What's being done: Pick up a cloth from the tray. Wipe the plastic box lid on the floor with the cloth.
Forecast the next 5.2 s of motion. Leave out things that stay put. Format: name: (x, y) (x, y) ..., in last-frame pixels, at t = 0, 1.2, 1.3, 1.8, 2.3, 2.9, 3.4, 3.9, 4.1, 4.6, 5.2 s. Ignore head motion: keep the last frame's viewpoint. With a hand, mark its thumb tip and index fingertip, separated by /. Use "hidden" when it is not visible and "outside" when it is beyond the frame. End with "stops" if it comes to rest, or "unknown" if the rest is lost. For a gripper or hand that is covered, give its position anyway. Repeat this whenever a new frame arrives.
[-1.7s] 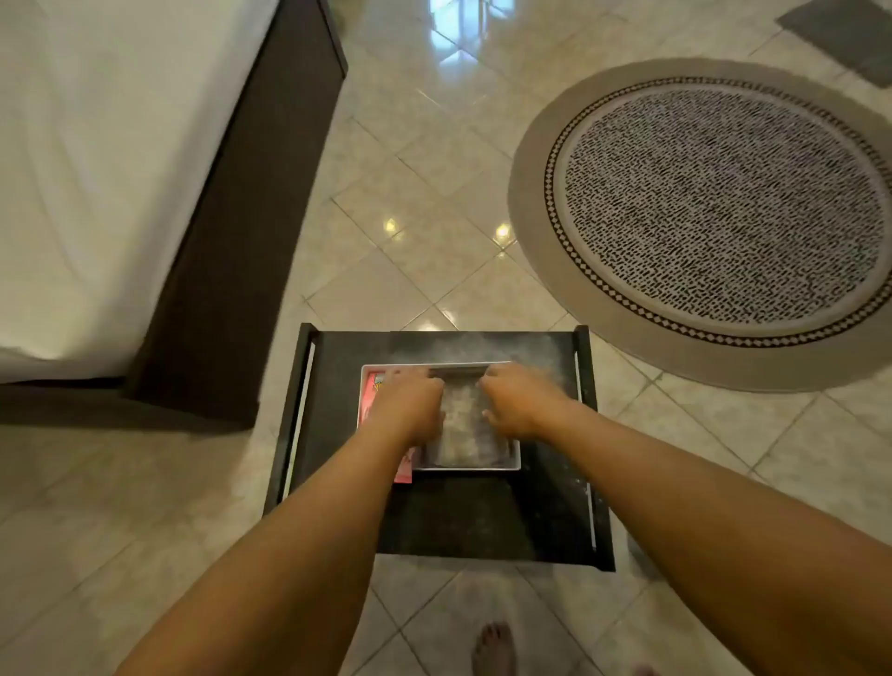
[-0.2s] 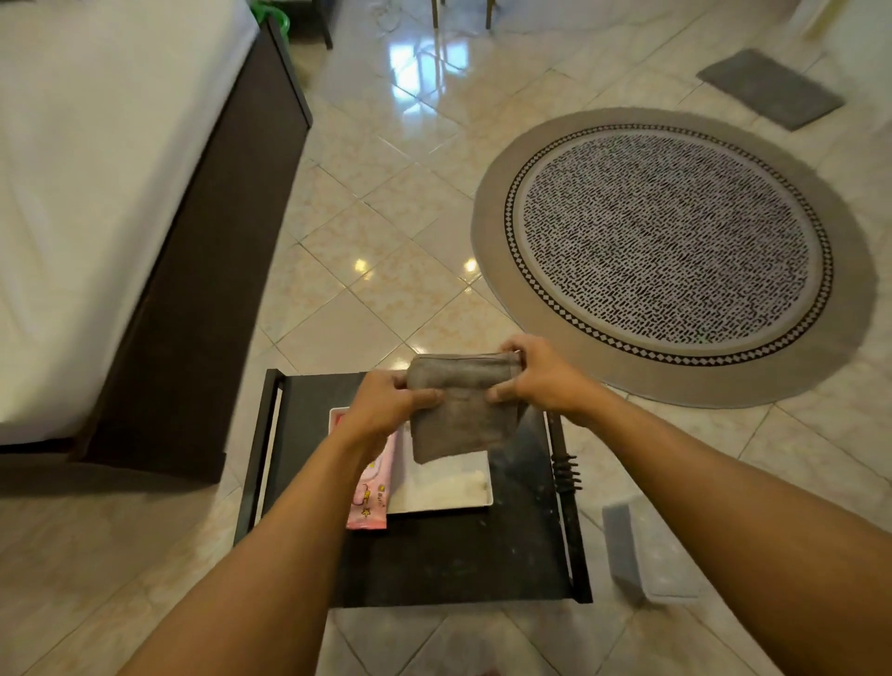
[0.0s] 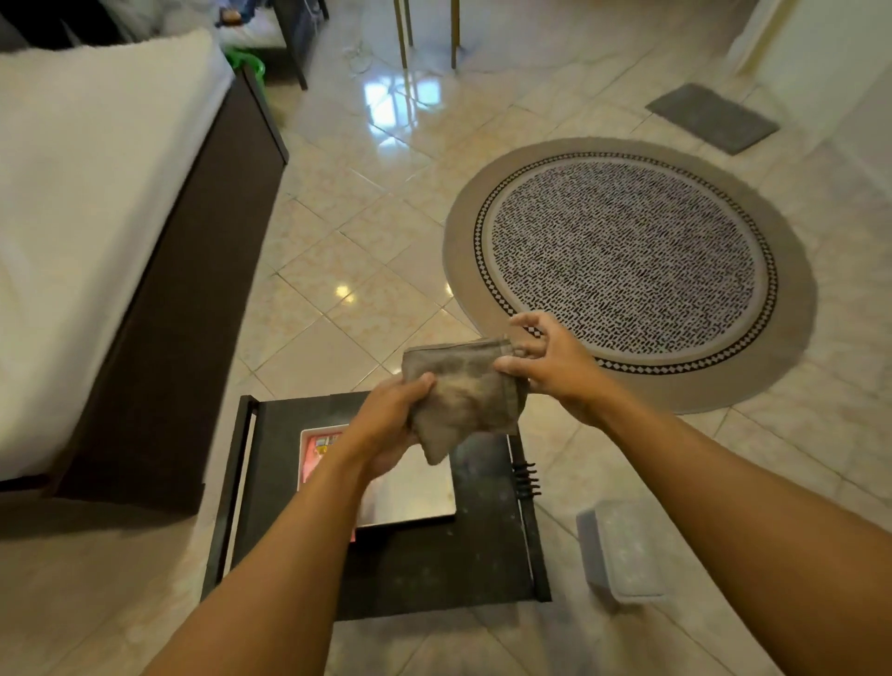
folded gray cloth: (463, 394) (638, 539) (633, 546) (624, 557) (623, 558) (625, 554) (622, 562) (625, 564) (611, 545) (618, 559) (621, 557)
white plastic box with lid: (623, 553) (623, 553) (623, 553) (623, 553) (624, 567) (615, 573) (615, 559) (610, 552) (614, 562) (611, 555) (609, 562)
left hand: (432, 379)/(443, 377) (627, 553)/(614, 502) (622, 558)/(609, 511) (622, 568)/(606, 527) (641, 567)/(637, 528) (649, 562)/(645, 523) (643, 565)/(641, 530) (653, 566)/(656, 534) (634, 540)/(631, 509) (636, 557)/(634, 524) (650, 556)/(653, 525)
right hand: (496, 365)/(502, 327) (667, 552)/(647, 504) (661, 559)/(641, 512) (660, 560)/(652, 515) (656, 556)/(649, 510) (658, 557)/(646, 511) (656, 554)/(646, 510) (658, 555)/(642, 510) stops

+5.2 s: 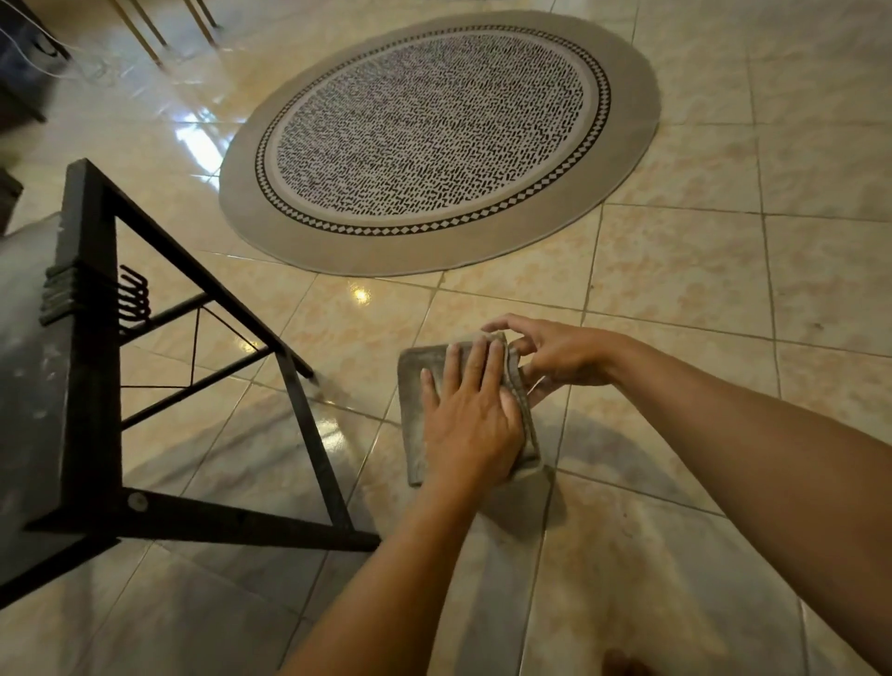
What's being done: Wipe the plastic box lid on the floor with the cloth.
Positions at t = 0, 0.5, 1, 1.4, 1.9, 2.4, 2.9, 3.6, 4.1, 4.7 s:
folded gray cloth: (464, 410) (447, 398) (435, 403) (441, 434) (461, 456) (442, 425) (444, 447) (433, 452) (444, 443) (428, 396)
white plastic box with lid: (491, 443) (489, 446) (488, 433) (475, 414) (462, 402) (471, 414) (464, 402) (461, 403) (454, 392) (469, 436)
left hand: (505, 383)/(491, 332) (479, 367)/(463, 319) (459, 374)/(436, 332) (466, 408)/(436, 364) (503, 416)/(475, 366) (488, 403)/(467, 352) (488, 422)/(453, 368) (474, 423)/(436, 371) (496, 412)/(472, 360) (464, 368)/(449, 320)
right hand: (521, 384)/(479, 331) (515, 384)/(476, 332) (509, 383)/(474, 331) (507, 382)/(473, 334) (508, 381)/(471, 334) (507, 382)/(470, 333) (500, 383)/(468, 333) (496, 383)/(464, 333) (500, 383)/(463, 331) (493, 381)/(461, 328)

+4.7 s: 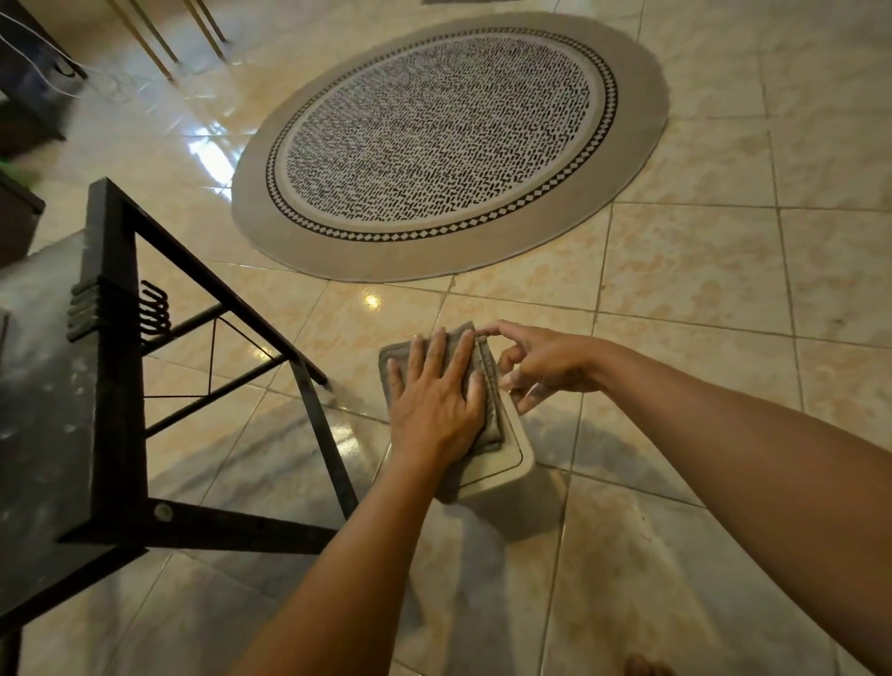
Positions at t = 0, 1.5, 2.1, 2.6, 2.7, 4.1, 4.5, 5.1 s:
folded gray cloth: (442, 401) (428, 400) (449, 438) (434, 452) (456, 478) (433, 427) (415, 409) (446, 403)
white plastic box with lid: (484, 440) (476, 447) (462, 412) (465, 408) (461, 401) (490, 419) (475, 416) (443, 429)
left hand: (477, 372)/(461, 325) (455, 369)/(433, 327) (492, 402)/(461, 354) (471, 423)/(427, 373) (497, 450)/(455, 391) (479, 385)/(458, 344) (457, 395)/(442, 349) (497, 389)/(469, 344)
right hand: (506, 385)/(472, 332) (504, 388)/(468, 336) (505, 388)/(467, 341) (502, 389)/(468, 343) (504, 386)/(470, 340) (514, 386)/(490, 342) (506, 387)/(479, 348) (498, 377)/(476, 349)

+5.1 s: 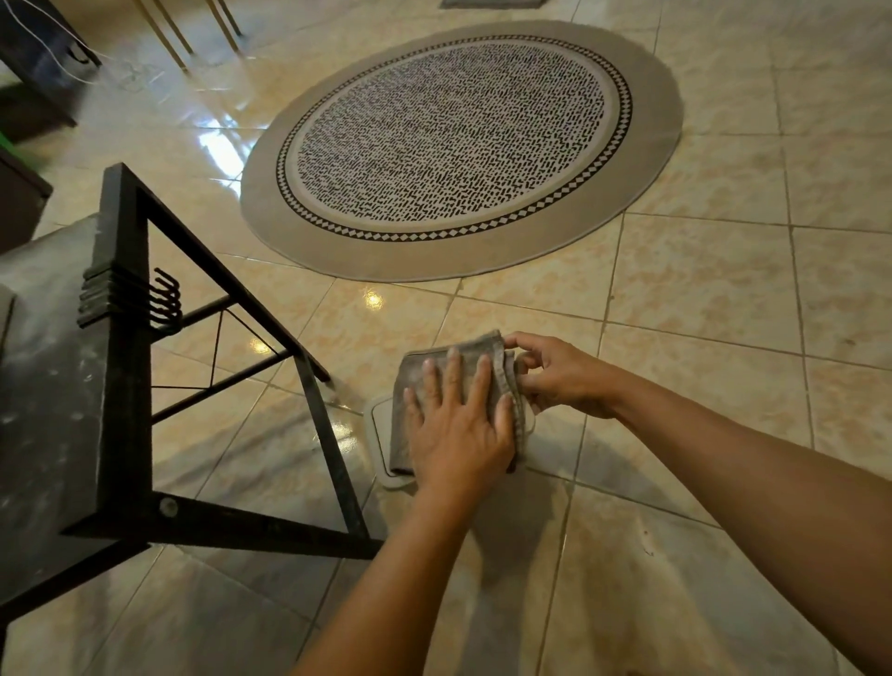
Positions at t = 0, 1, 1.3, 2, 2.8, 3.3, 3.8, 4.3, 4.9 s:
folded gray cloth: (454, 407) (431, 424) (414, 410) (412, 396) (414, 397) (422, 415) (435, 397) (398, 395) (393, 401)
white plastic box with lid: (449, 433) (469, 413) (469, 407) (467, 401) (466, 396) (459, 399) (439, 404) (452, 397) (453, 395)
left hand: (507, 395)/(480, 348) (475, 412)/(455, 360) (447, 396)/(435, 351) (449, 374)/(436, 330) (450, 370)/(436, 327) (460, 386)/(445, 339) (473, 371)/(460, 327) (429, 359)/(408, 322) (424, 382)/(412, 335)
right hand: (507, 383)/(485, 353) (513, 398)/(486, 350) (512, 393)/(491, 345) (511, 392)/(495, 339) (511, 388)/(491, 338) (510, 387)/(489, 338) stops

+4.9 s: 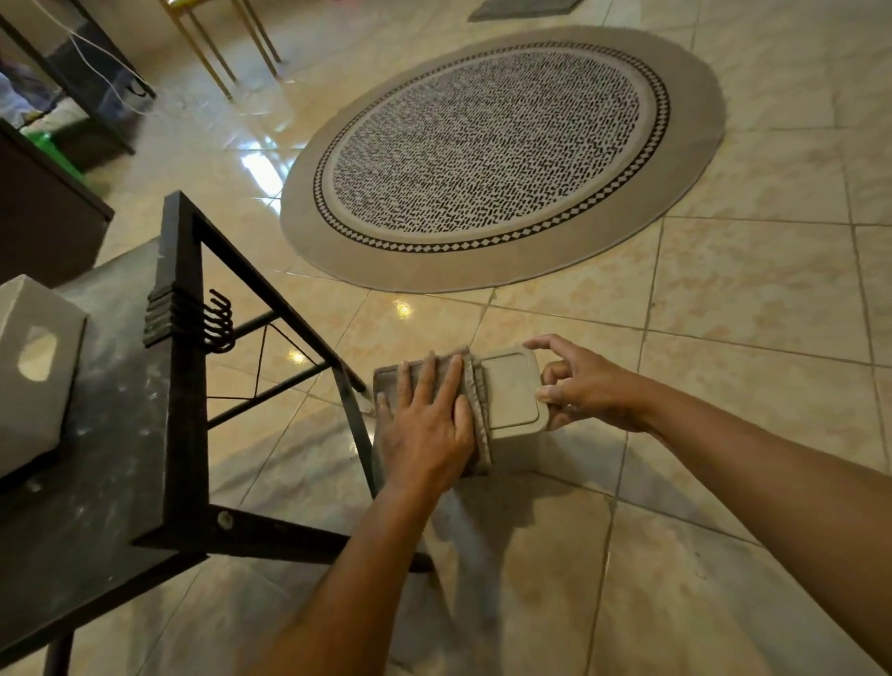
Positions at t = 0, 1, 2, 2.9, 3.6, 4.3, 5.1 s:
folded gray cloth: (431, 414) (478, 415) (477, 402) (494, 411) (479, 408) stops
white plastic box with lid: (491, 408) (464, 420) (459, 418) (452, 417) (454, 416) (455, 414) (449, 410)
left hand: (461, 395)/(448, 348) (524, 401)/(524, 354) (517, 385)/(513, 338) (531, 395)/(514, 346) (516, 385)/(515, 338) (516, 372)/(510, 328) (506, 367)/(500, 327)

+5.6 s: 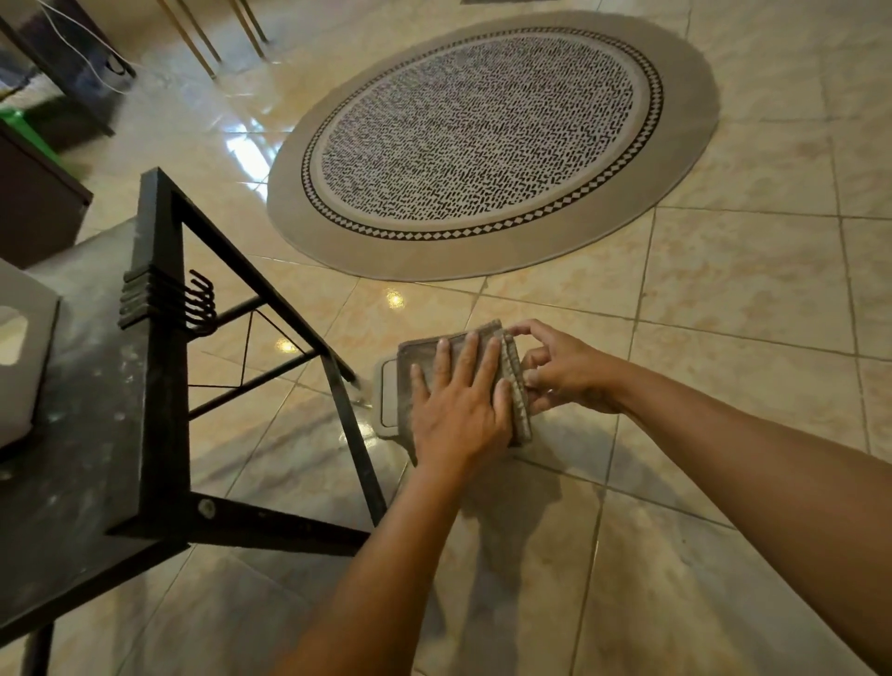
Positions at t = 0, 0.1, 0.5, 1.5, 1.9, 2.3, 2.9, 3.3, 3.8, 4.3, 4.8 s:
folded gray cloth: (463, 392) (453, 377) (435, 381) (463, 400) (463, 397) (410, 403) (450, 389) (468, 395) (450, 387) (459, 404) (451, 366)
white plastic box with lid: (443, 400) (448, 400) (466, 398) (439, 401) (437, 399) (470, 395) (500, 411) (497, 409) (492, 402) (472, 374) (487, 404)
left hand: (502, 381)/(488, 334) (488, 358)/(477, 315) (467, 352)/(456, 312) (498, 373)/(480, 327) (494, 372)/(479, 325) (434, 373)/(401, 342) (498, 365)/(480, 319) (485, 363)/(450, 324) (478, 357)/(449, 317) (538, 394)/(510, 344) (472, 343)/(455, 308)
right hand: (523, 386)/(500, 336) (521, 385)/(500, 336) (519, 385)/(502, 337) (513, 384)/(496, 337) (515, 385)/(497, 334) (514, 403)/(524, 353) (535, 390)/(503, 334) (533, 393)/(498, 332) (521, 381)/(494, 319) (527, 382)/(497, 312) (519, 383)/(500, 313)

